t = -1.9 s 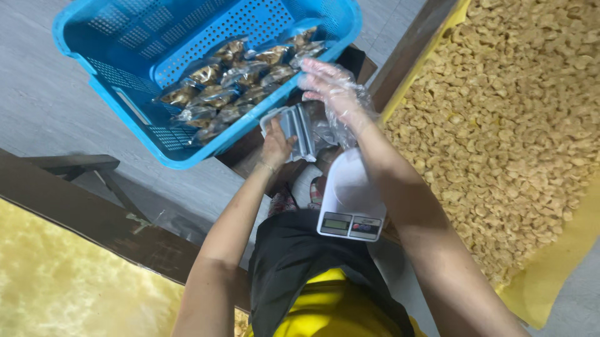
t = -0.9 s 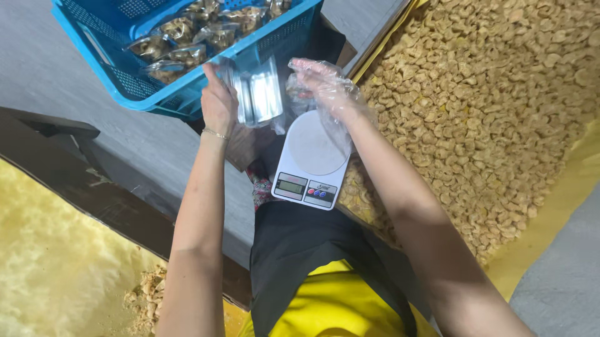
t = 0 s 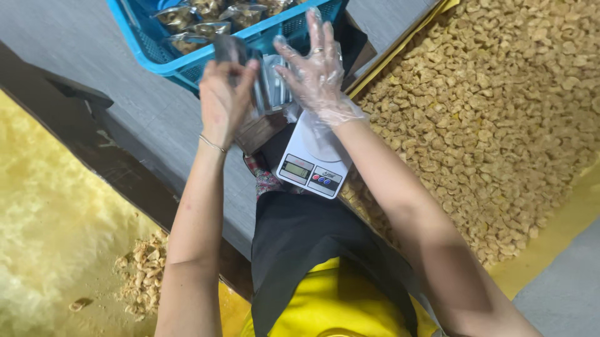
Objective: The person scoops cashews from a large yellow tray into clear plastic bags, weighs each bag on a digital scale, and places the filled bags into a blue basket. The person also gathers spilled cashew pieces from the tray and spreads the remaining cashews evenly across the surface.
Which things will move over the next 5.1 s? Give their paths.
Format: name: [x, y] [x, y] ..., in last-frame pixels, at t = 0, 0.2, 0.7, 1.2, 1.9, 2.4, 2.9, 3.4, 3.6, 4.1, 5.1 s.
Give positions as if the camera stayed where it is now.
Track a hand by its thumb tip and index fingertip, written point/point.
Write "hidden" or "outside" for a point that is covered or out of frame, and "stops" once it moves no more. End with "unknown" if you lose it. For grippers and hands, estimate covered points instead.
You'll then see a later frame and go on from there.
clear plastic stand-up pouch: [240, 80] [262, 146] [229, 196] outside outside outside outside [149, 328] outside outside outside
left hand: [254, 69]/[242, 76] [281, 109]/[261, 126] [221, 184]/[224, 185] outside outside/[148, 331] outside/[139, 334] [158, 324]/[147, 318] [189, 324]/outside [164, 332]/[145, 334] outside outside
right hand: [277, 69]/[275, 41] [247, 78]/[227, 43] [146, 149]/[110, 100] [110, 307]/[102, 287] outside outside [159, 313]/[164, 309] [153, 328]/[168, 323] outside outside outside

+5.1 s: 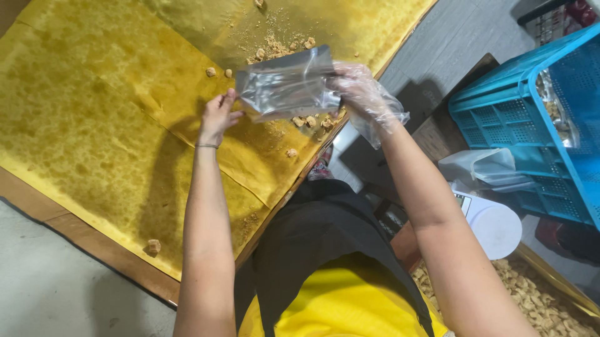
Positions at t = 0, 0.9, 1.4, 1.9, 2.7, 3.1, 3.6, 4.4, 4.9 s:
clear plastic stand-up pouch: [286, 84] [242, 95] [258, 107] [282, 101] [265, 99] [280, 90] [258, 89] [294, 55] [297, 52]
left hand: [234, 88]/[236, 87] [233, 109]/[230, 82] [249, 121]/[247, 94] [280, 106]/[271, 79] [263, 109]/[251, 85] [278, 97]/[269, 70] [255, 101]/[241, 81] [293, 71]/[281, 44] [293, 68]/[285, 39]
right hand: [328, 86]/[318, 73] [290, 158]/[284, 156] [298, 124]/[294, 119] [282, 92]/[268, 82] [320, 127]/[322, 127] [292, 76]/[283, 58] [306, 89]/[294, 64] [307, 9]/outside outside

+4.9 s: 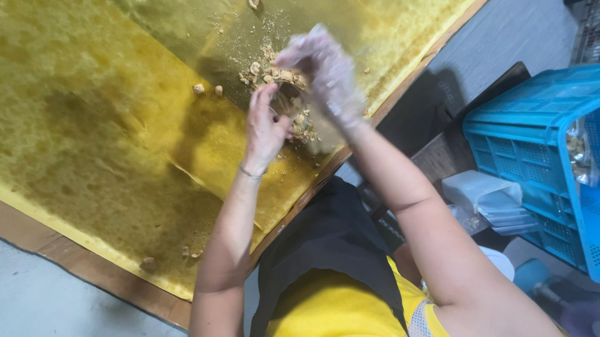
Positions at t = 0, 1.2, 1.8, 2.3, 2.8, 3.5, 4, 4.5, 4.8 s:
clear plastic stand-up pouch: [290, 101] [230, 139] [242, 138] [253, 125] [225, 164] [224, 152] [244, 120] [241, 125] [240, 128]
left hand: [285, 119]/[277, 85] [222, 153]/[214, 130] [239, 156]/[229, 125] [258, 141]/[241, 106] [217, 172]/[213, 146] [222, 169]/[209, 140] [253, 135]/[229, 101] [235, 141]/[230, 111] [234, 143]/[229, 116]
right hand: [312, 67]/[296, 56] [280, 129]/[281, 112] [291, 102]/[290, 98] [259, 147]/[238, 134] [293, 139]/[292, 134] [281, 97]/[274, 87] [239, 143]/[215, 105] [295, 84]/[296, 70] [298, 94]/[294, 79]

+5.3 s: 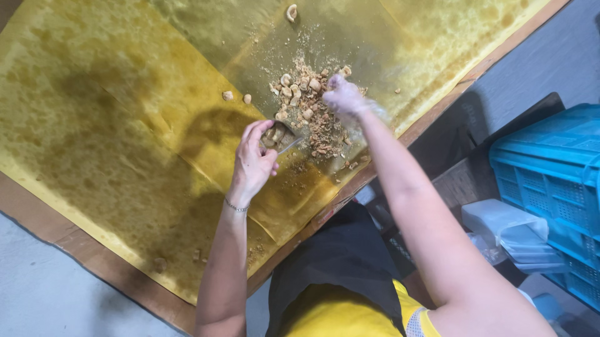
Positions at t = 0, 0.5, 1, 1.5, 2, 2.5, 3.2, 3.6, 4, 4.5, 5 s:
clear plastic stand-up pouch: [278, 138] [297, 122] [270, 150] [271, 148] [258, 139] [263, 127] [259, 152] [257, 151] [263, 151] [264, 134] [251, 163]
left hand: [272, 154]/[269, 124] [291, 140]/[286, 103] [261, 167]/[259, 139] [262, 163]/[258, 135] [253, 160]/[244, 128] [257, 159]/[245, 124] [253, 165]/[247, 138] [255, 166]/[246, 139] [258, 166]/[251, 138] [264, 151]/[250, 121] [247, 176]/[239, 147]
right hand: [330, 104]/[328, 91] [321, 97]/[310, 87] [339, 79]/[337, 77] [312, 92]/[300, 81] [299, 15]/[292, 14] [283, 61]/[271, 52] [292, 99]/[271, 77] [306, 97]/[299, 95] [301, 107]/[288, 97] [276, 146]/[260, 140] [297, 121]/[300, 117]

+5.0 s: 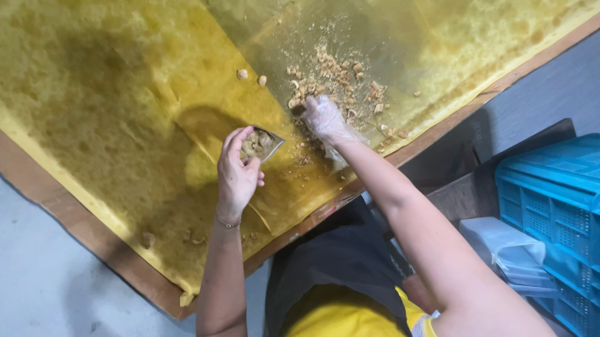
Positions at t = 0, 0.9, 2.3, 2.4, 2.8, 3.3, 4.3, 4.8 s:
clear plastic stand-up pouch: [260, 145] [243, 170] [275, 104] [286, 100] [285, 112] [312, 155] outside outside
left hand: [253, 158]/[249, 127] [228, 196]/[222, 160] [279, 117]/[268, 80] [281, 116]/[275, 77] [281, 127]/[279, 83] [302, 170]/[321, 138] outside outside
right hand: [309, 112]/[311, 108] [276, 90]/[277, 91] [281, 101]/[248, 80] [295, 86]/[265, 63] [386, 51]/[381, 37] [417, 150]/[415, 138] outside outside/[401, 336]

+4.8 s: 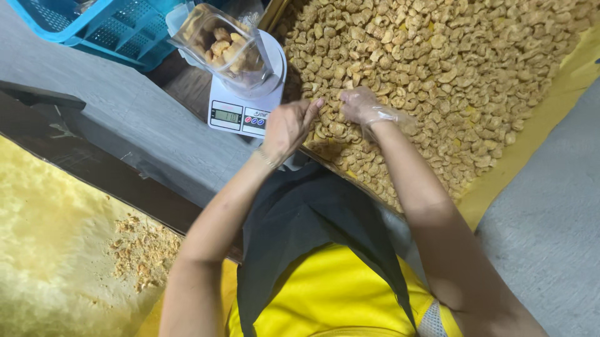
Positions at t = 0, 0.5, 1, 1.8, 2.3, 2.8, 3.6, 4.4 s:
clear plastic stand-up pouch: [228, 51] [228, 51] [228, 51] [228, 51] [228, 51] [228, 51] [228, 51] outside
left hand: [320, 106]/[303, 121] [315, 133]/[314, 123] [265, 126]/[272, 102] [171, 34]/outside [209, 38]/[197, 2] [203, 38]/outside [175, 37]/outside outside
right hand: [339, 105]/[341, 104] [343, 116]/[343, 108] [319, 70]/[319, 44] [221, 34]/[215, 20] [322, 16]/[315, 2] [356, 101]/[359, 109] [200, 16]/outside [334, 37]/[308, 17]

